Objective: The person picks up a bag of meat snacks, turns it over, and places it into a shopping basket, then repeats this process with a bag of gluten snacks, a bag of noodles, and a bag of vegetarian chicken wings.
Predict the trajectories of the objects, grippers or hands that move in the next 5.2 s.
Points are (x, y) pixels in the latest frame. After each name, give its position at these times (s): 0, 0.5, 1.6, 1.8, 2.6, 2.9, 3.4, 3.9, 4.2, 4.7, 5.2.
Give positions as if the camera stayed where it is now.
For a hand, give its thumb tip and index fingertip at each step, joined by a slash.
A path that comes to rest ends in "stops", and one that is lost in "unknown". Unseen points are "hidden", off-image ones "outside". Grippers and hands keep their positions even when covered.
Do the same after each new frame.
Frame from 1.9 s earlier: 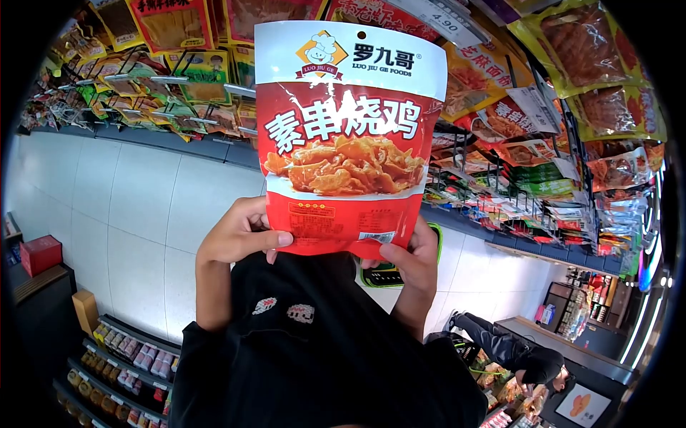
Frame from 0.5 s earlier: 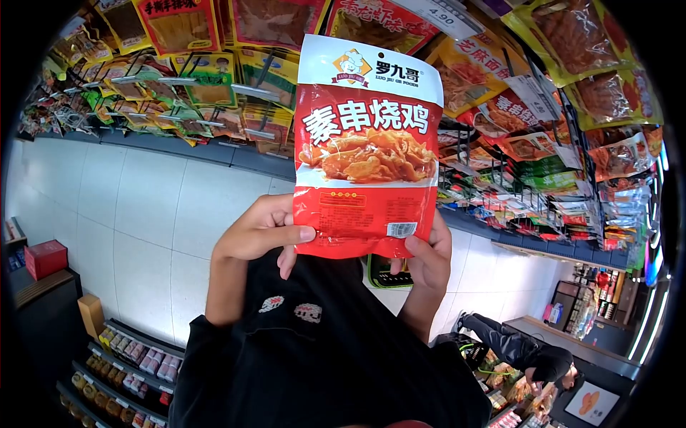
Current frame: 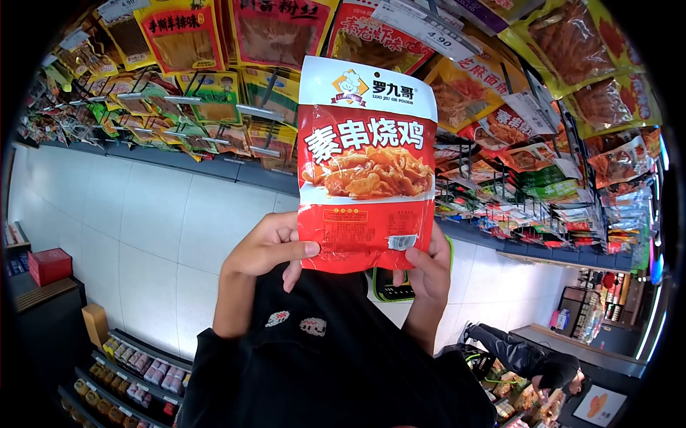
red and white vegetarian chicken snack bag: (367, 167) (367, 164) (365, 158) (365, 156) (363, 154) (363, 153) (368, 151) (372, 152) (373, 151) (388, 165) (350, 190)
left hand: (315, 243)/(326, 234) (315, 239)/(325, 229) (313, 230)/(323, 219) (316, 230)/(327, 216) (315, 227)/(326, 216) (316, 226)/(324, 215) (316, 221)/(321, 210) (320, 227)/(322, 206) (320, 229)/(322, 206) (347, 237)/(323, 168) (280, 198)/(323, 189)
right hand: (413, 249)/(409, 207) (408, 247)/(405, 213) (403, 241)/(401, 210) (403, 241)/(401, 209) (401, 234)/(399, 207) (399, 232)/(397, 207) (399, 233)/(398, 210) (402, 234)/(402, 210) (404, 234)/(403, 208) (376, 261)/(389, 235) (419, 254)/(446, 228)

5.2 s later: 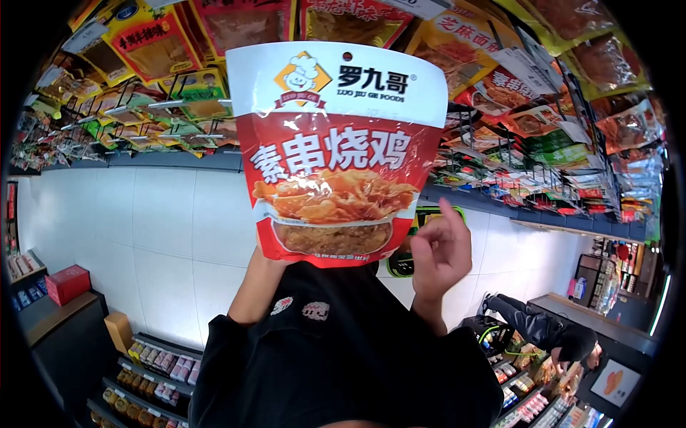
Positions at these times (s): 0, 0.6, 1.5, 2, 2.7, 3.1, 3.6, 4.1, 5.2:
red and white vegetarian chicken snack bag: (337, 171) (337, 180) (392, 209) (487, 261) (494, 245) (495, 231) (469, 254) (421, 236) (417, 236)
left hand: (265, 189)/(309, 174) (264, 194)/(300, 180) (376, 219)/(377, 208) (481, 268)/(470, 253) (479, 266)/(466, 257) (483, 248)/(469, 241) (381, 241)/(377, 234) (367, 283)/(357, 266) (371, 270)/(361, 265)
right hand: (412, 234)/(439, 205) (390, 238)/(393, 224) (374, 237)/(387, 204) (470, 280)/(485, 261) (490, 283)/(507, 255) (488, 263)/(502, 243) (454, 264)/(466, 266) (412, 248)/(426, 242) (406, 285)/(406, 288)

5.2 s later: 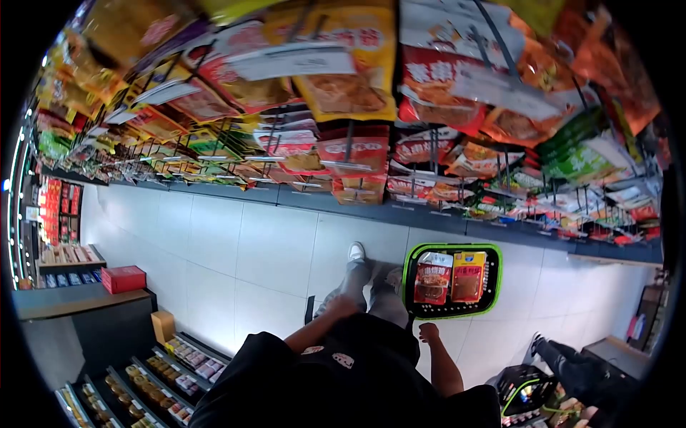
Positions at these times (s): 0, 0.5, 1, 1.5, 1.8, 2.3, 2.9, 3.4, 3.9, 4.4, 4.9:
red and white scallion noodle snack bag with clear window: (298, 153) (298, 153) (298, 153) (297, 159) (295, 158) (269, 181) (282, 229) (290, 241) (317, 234) (301, 224) (298, 215)
left hand: (357, 308)/(351, 302) (295, 216)/(294, 212) (284, 167)/(275, 162) (276, 168)/(271, 170) (270, 170)/(274, 171) (238, 180)/(243, 185) (248, 234)/(259, 234) (240, 255)/(253, 247) (272, 280)/(282, 262) (263, 268)/(271, 249) (234, 237)/(266, 234)
right hand: (418, 329)/(417, 332) (413, 278)/(412, 277) (405, 326)/(409, 324) (417, 309)/(416, 310) (408, 316)/(412, 316) (413, 307)/(413, 312) (318, 241)/(317, 233) (300, 267)/(301, 251) (317, 279)/(324, 255) (312, 292)/(315, 267) (310, 279)/(312, 262)

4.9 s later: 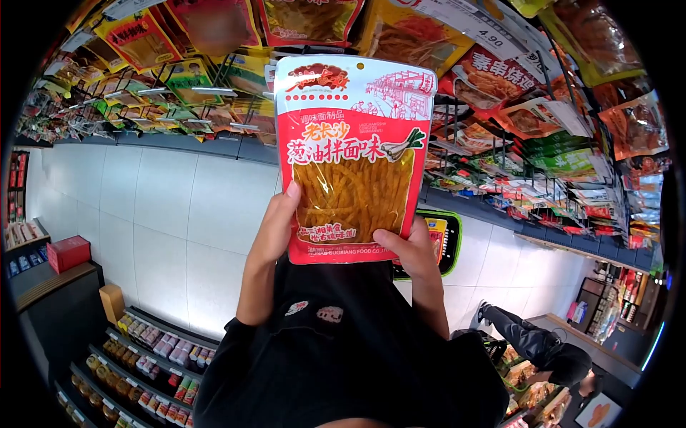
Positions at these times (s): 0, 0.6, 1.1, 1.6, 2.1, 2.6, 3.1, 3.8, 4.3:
red and white scallion noodle snack bag with clear window: (350, 163) (349, 155) (351, 157) (340, 155) (355, 160) (415, 183) (408, 175) (390, 175) (376, 171)
left hand: (291, 182)/(321, 180) (287, 169)/(317, 171) (286, 172)/(316, 172) (278, 175)/(308, 173) (326, 193)/(337, 192) (368, 245)/(387, 207) (345, 205)/(353, 189) (332, 206)/(335, 208) (310, 204)/(316, 204)
right hand: (378, 233)/(374, 214) (374, 227)/(371, 207) (375, 228)/(371, 205) (387, 214)/(408, 176) (360, 234)/(401, 174) (437, 214)/(399, 197) (442, 218)/(412, 197) (433, 222)/(409, 200) (448, 218)/(410, 192)

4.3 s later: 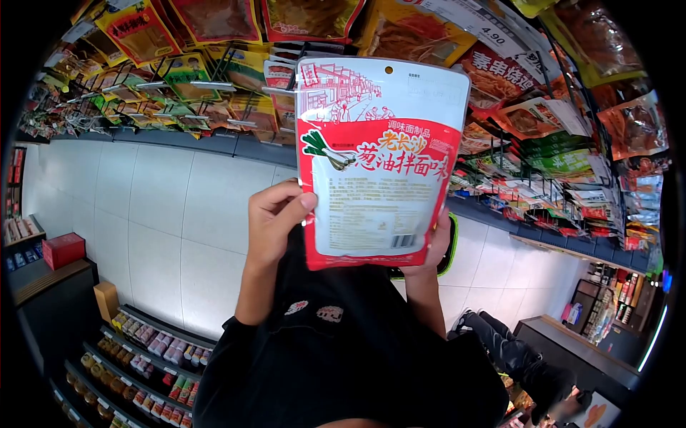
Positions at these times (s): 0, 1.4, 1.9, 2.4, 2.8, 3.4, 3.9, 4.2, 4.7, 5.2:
red and white scallion noodle snack bag with clear window: (376, 167) (442, 214) (440, 196) (439, 181) (438, 168) (434, 156) (423, 146) (418, 144) (425, 136) (400, 140)
left hand: (311, 198)/(316, 198) (419, 265)/(418, 251) unknown
right hand: (447, 215)/(410, 189) (464, 265)/(458, 249) (463, 256)/(457, 238) (463, 240)/(456, 223) (462, 230)/(456, 210) (458, 221)/(453, 200) (452, 214)/(445, 192) (448, 210)/(441, 188) (448, 201)/(442, 181) (451, 236)/(459, 203)

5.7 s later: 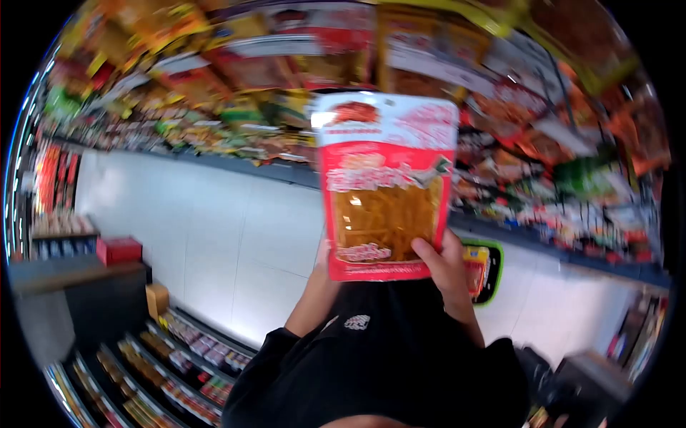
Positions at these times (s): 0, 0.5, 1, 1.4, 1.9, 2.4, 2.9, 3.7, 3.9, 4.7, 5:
red and white scallion noodle snack bag with clear window: (385, 190) (355, 195) (402, 213) (476, 272) (460, 282) (441, 267) (446, 269) stops
left hand: (329, 217)/(363, 203) (299, 201)/(329, 201) (360, 191)/(379, 200) (401, 255)/(397, 249) (328, 321)/(322, 326) (328, 341)/(322, 343) (340, 318)/(336, 315) (336, 269)/(338, 271) (335, 265)/(337, 266) (347, 272)/(346, 272) (346, 279)/(344, 281)
right hand: (415, 240)/(419, 219) (383, 234)/(384, 220) (423, 270)/(429, 258) (476, 303)/(480, 295) (460, 298)/(459, 296) (446, 283)/(445, 281) (448, 288)/(447, 290) (457, 258)/(456, 257) (501, 221)/(500, 215) (489, 121)/(490, 107) (496, 114)/(496, 101)

